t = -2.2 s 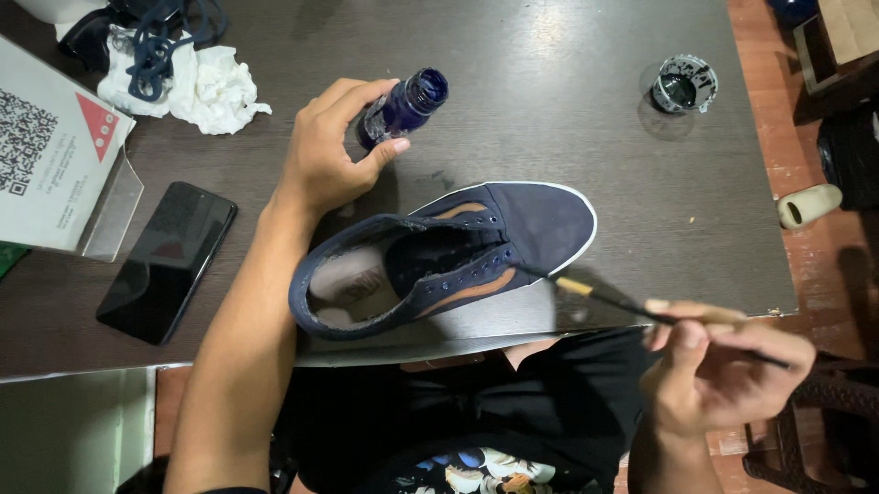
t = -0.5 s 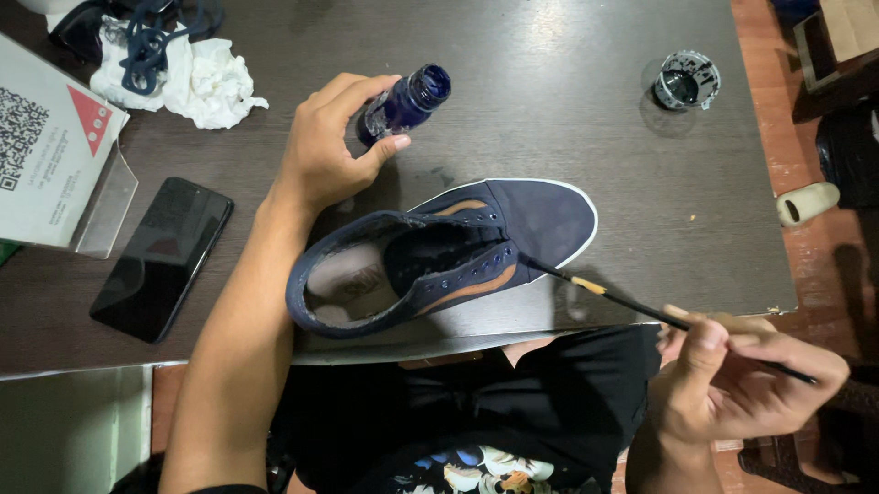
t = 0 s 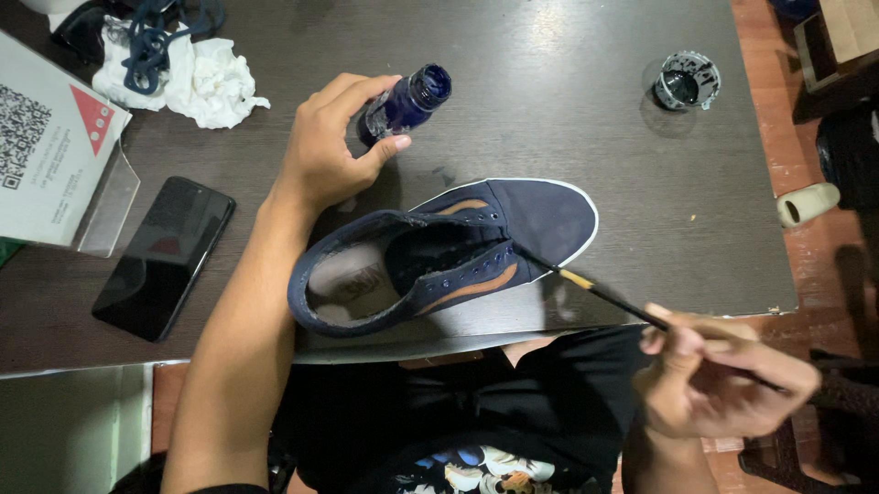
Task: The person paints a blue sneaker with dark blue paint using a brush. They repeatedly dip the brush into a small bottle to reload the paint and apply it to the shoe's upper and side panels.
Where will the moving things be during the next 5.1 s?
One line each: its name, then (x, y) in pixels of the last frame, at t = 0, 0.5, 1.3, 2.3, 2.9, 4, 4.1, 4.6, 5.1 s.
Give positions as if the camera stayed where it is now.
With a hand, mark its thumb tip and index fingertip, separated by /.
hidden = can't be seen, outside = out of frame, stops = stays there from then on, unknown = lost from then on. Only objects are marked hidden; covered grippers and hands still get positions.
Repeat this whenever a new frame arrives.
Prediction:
black paintbrush with tan band: (646, 317) (648, 336) (634, 321) (644, 367) (641, 368) (646, 335) (654, 324) (674, 339) (666, 332)
right hand: (696, 321)/(732, 355) (685, 338)/(725, 374) (662, 335)/(700, 361) (668, 376)/(695, 405) (662, 392)/(708, 417) (675, 336)/(718, 371) (686, 330)/(731, 368) (705, 326)/(752, 361) (706, 331)/(749, 371)

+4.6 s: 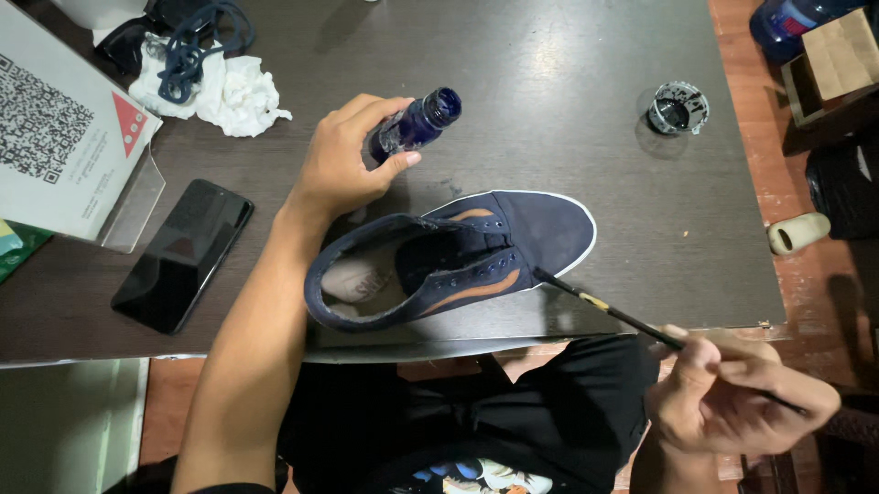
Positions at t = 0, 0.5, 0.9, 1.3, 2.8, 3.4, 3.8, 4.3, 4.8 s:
small dark blue paint bottle: (412, 126) (411, 122) (411, 125) (409, 125) (412, 87) (428, 109) (431, 108) (430, 104) (420, 97)
black paintbrush with tan band: (668, 340) (660, 334) (685, 331) (707, 304) (621, 132) (526, 193) (537, 193) (605, 116) (628, 86)
left hand: (415, 153)/(412, 102) (415, 151)/(411, 102) (413, 154)/(410, 102) (414, 152)/(409, 101) (399, 101)/(398, 60) (412, 111)/(418, 75) (416, 111)/(420, 75) (414, 111)/(418, 76) (407, 113)/(410, 70)
right hand: (696, 328)/(740, 361) (697, 333)/(738, 371) (747, 331)/(773, 360) (756, 313)/(781, 335) (742, 191)/(694, 161) (541, 223)/(542, 220) (553, 235)/(554, 225) (636, 102)/(662, 101) (685, 66)/(698, 75)

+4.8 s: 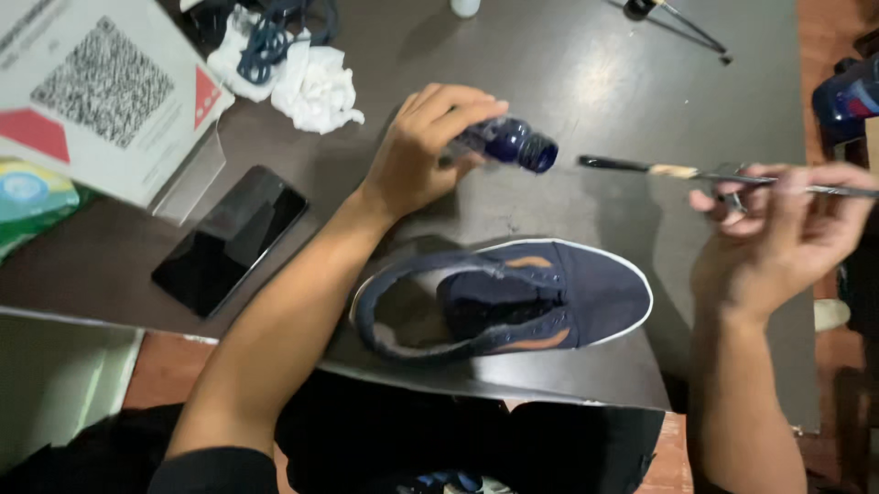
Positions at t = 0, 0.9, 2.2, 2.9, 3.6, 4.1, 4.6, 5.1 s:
small dark blue paint bottle: (504, 141) (488, 150) (486, 157) stops
black paintbrush with tan band: (725, 177) (623, 411) (628, 394) (597, 380) (620, 401) (618, 419) (616, 417) (599, 421)
left hand: (487, 154)/(501, 114) (491, 178)/(489, 127) (486, 186)/(487, 133) stops
right hand: (797, 175)/(806, 185) (658, 433)/(689, 442) (681, 415)/(694, 421) (649, 394)/(651, 398) (671, 422)/(684, 431) (655, 438)/(680, 453) (655, 440)/(679, 452) (637, 443)/(655, 457)

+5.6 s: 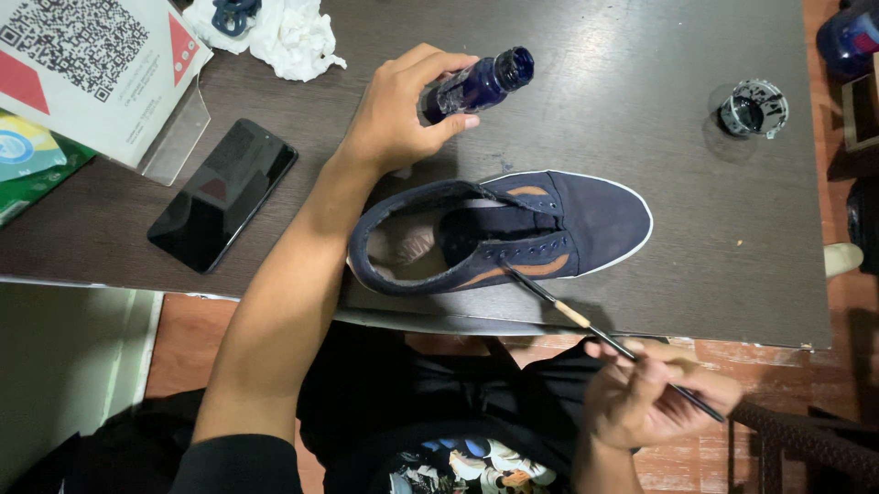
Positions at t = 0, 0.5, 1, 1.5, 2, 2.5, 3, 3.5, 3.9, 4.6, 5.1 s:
black paintbrush with tan band: (613, 343) (632, 327) (615, 336) (632, 332) (629, 340) (635, 337) (636, 342) (646, 326) (662, 332) (689, 277) (680, 268)
right hand: (656, 358)/(678, 373) (668, 341)/(690, 361) (653, 347)/(672, 368) (665, 346)/(684, 368) (658, 354)/(681, 373) (664, 346)/(690, 369) (681, 352)/(702, 373) (684, 332)/(704, 355) (699, 340)/(716, 363) (739, 284)/(775, 286) (725, 263)/(753, 272)

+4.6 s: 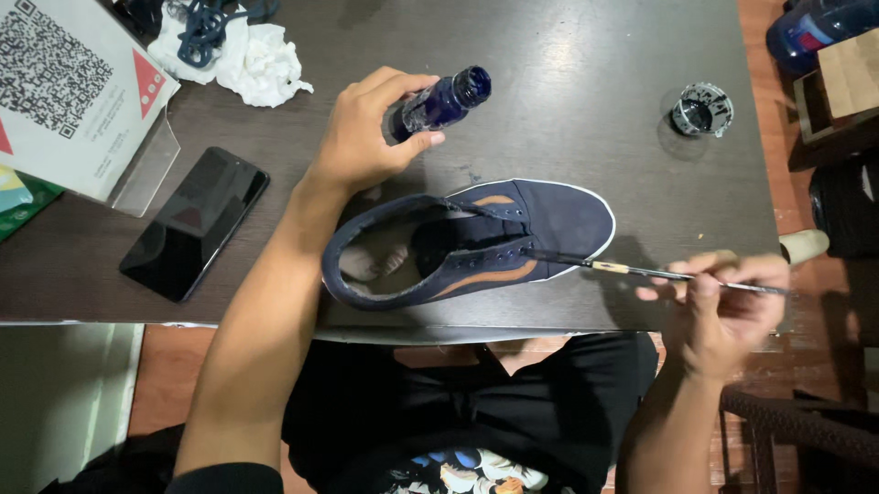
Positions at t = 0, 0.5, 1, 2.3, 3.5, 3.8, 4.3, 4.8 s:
black paintbrush with tan band: (654, 273) (644, 265) (646, 271) (659, 283) (626, 276) (615, 272) (624, 275) (623, 263)
right hand: (699, 277)/(732, 276) (685, 257)/(711, 265) (682, 263)/(715, 271) (685, 273)/(715, 285) (675, 270)/(689, 284) (662, 265)/(678, 277) (671, 270)/(683, 280) (670, 261)/(688, 275)

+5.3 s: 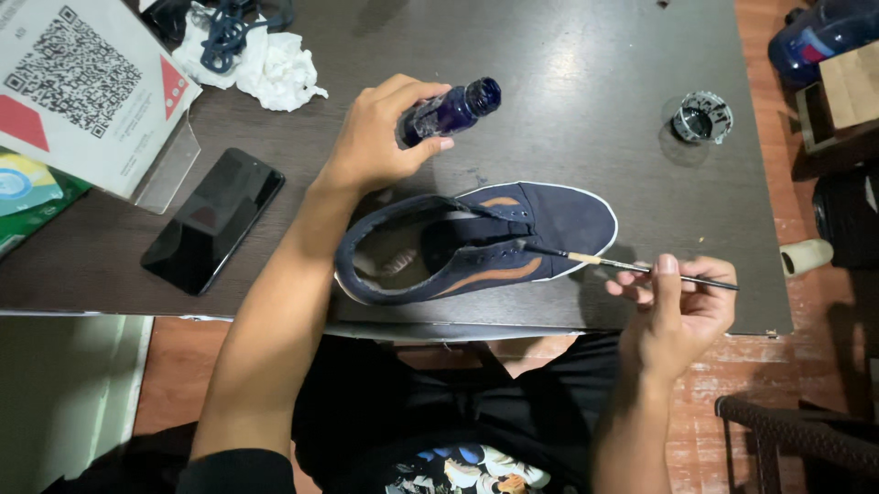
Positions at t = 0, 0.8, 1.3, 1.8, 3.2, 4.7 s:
small dark blue paint bottle: (449, 113) (450, 112) (447, 105) (450, 96) (468, 106) (458, 86)
black paintbrush with tan band: (630, 266) (616, 282) (708, 50) (599, 136) (527, 151) (625, 81)
left hand: (450, 141)/(447, 92) (451, 141)/(449, 88) (436, 123)/(445, 74) (440, 101)/(443, 67) (440, 102)/(466, 69) (454, 100)/(452, 60)
right hand: (673, 258)/(692, 271) (658, 270)/(682, 285) (761, 39)/(809, 33) (614, 206)/(665, 194) (542, 181)/(530, 183) (693, 49)/(700, 52)

